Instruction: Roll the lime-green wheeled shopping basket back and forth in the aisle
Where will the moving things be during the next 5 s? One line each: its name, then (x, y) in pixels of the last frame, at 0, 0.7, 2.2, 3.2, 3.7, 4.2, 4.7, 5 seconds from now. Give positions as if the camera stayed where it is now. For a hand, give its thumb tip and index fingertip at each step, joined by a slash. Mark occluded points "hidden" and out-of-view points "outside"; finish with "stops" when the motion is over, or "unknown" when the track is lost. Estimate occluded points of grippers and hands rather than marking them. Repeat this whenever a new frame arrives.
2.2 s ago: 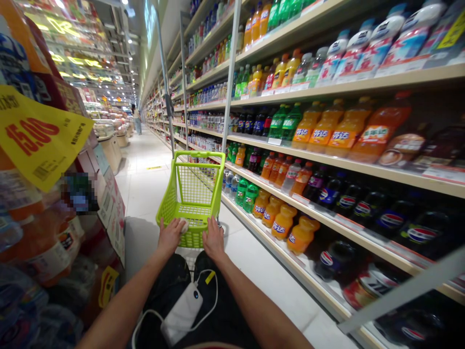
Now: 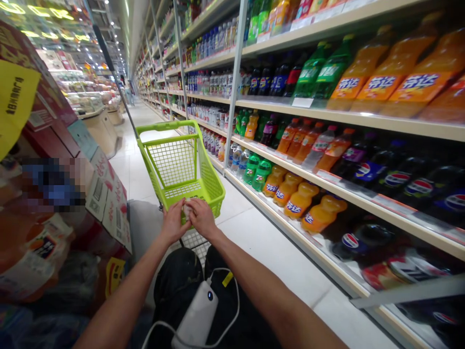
lime-green wheeled shopping basket: (182, 173) (180, 173) (187, 167) (190, 164) (195, 165) (199, 166) (193, 164) (190, 167)
small whitish patterned cloth: (186, 210) (199, 202) (193, 194) (195, 196) (252, 230) (338, 281) (185, 198) (212, 192)
left hand: (190, 218)/(185, 199) (171, 206)/(172, 200) (173, 213)/(173, 195) (184, 212)/(179, 197) unknown
right hand: (192, 209)/(185, 202) (205, 207)/(197, 197) (196, 201)/(192, 192) (197, 202)/(193, 194) unknown

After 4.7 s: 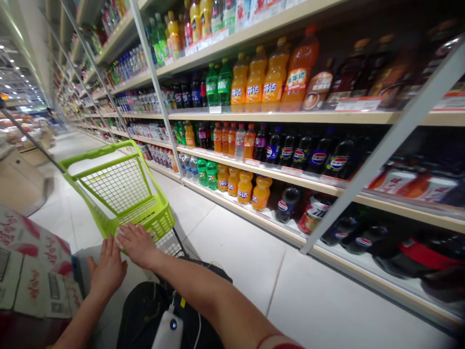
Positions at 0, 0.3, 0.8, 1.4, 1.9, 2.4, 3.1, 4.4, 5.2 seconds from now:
lime-green wheeled shopping basket: (122, 196) (120, 200) (123, 201) (129, 199) (125, 198) (128, 197) (130, 203) (130, 205) (134, 201)
small whitish patterned cloth: (120, 236) (152, 216) (149, 218) (143, 224) (158, 211) (136, 224) (144, 228) (163, 212) (156, 221)
right hand: (119, 245)/(116, 237) (153, 221)/(149, 212) (153, 224)/(147, 218) (149, 231)/(141, 226) (162, 216)/(155, 208) (143, 232)/(133, 227) (153, 232)/(140, 227) (168, 216)/(159, 209) (160, 224)/(150, 218)

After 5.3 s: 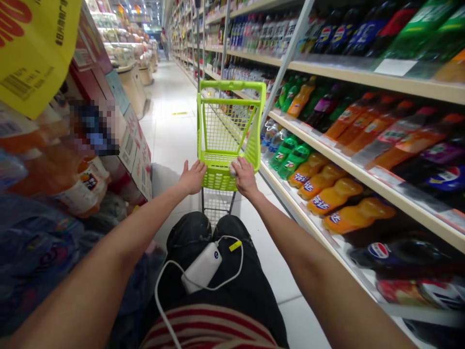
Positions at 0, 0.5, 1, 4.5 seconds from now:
left hand: (199, 182)/(207, 166) (200, 181)/(207, 166) (200, 184)/(206, 167) (192, 162)/(190, 151)

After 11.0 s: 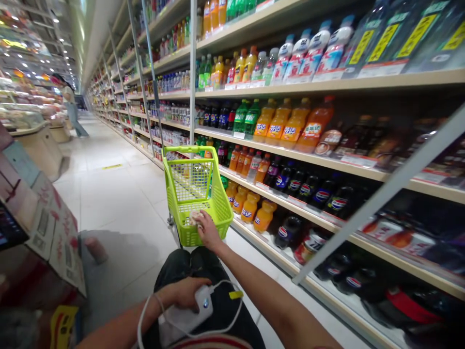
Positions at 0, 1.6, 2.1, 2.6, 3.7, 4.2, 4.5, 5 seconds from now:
lime-green wheeled shopping basket: (196, 197) (193, 194) (192, 188) (192, 186) (191, 185) (193, 184) (193, 185) (190, 188)
small whitish patterned cloth: (196, 218) hidden (213, 204) (202, 205) (198, 208) (190, 208) (215, 204) (213, 207)
white power bank with cable: (187, 315) hidden (187, 305) stops
left hand: (194, 313)/(209, 276) (175, 233)/(180, 214) (172, 229)/(181, 212) (173, 227)/(180, 210) (192, 208)/(195, 204) (178, 223)/(183, 209) (177, 224)/(183, 209) (177, 228)/(181, 212)

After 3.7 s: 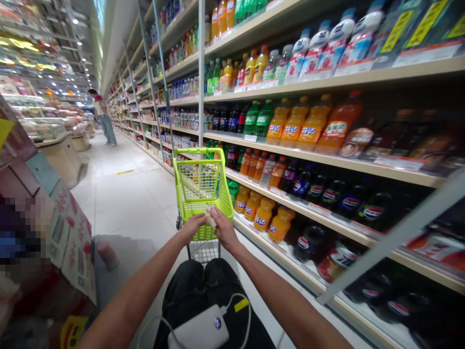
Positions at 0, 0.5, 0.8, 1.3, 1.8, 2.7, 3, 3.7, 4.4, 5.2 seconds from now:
small whitish patterned cloth: (211, 217) (202, 216) (228, 212) (226, 215) (225, 213) (204, 214) (226, 212) (206, 215) (231, 209) (217, 211)
left hand: (204, 217)/(207, 212) (189, 232)/(195, 217) (188, 234)/(195, 217) (188, 237)/(192, 220) (185, 234)/(191, 217) (185, 235)/(192, 216) (184, 234)/(192, 217) (170, 234)/(167, 223) (187, 233)/(191, 215) (188, 229)/(191, 213)
right hand: (220, 224)/(212, 209) (209, 222)/(202, 214) (228, 220)/(224, 209) (226, 223)/(222, 214) (225, 221)/(219, 214) (206, 223)/(200, 217) (224, 219)/(220, 212) (210, 224)/(203, 216) (231, 218)/(227, 210) (217, 218)/(213, 211)

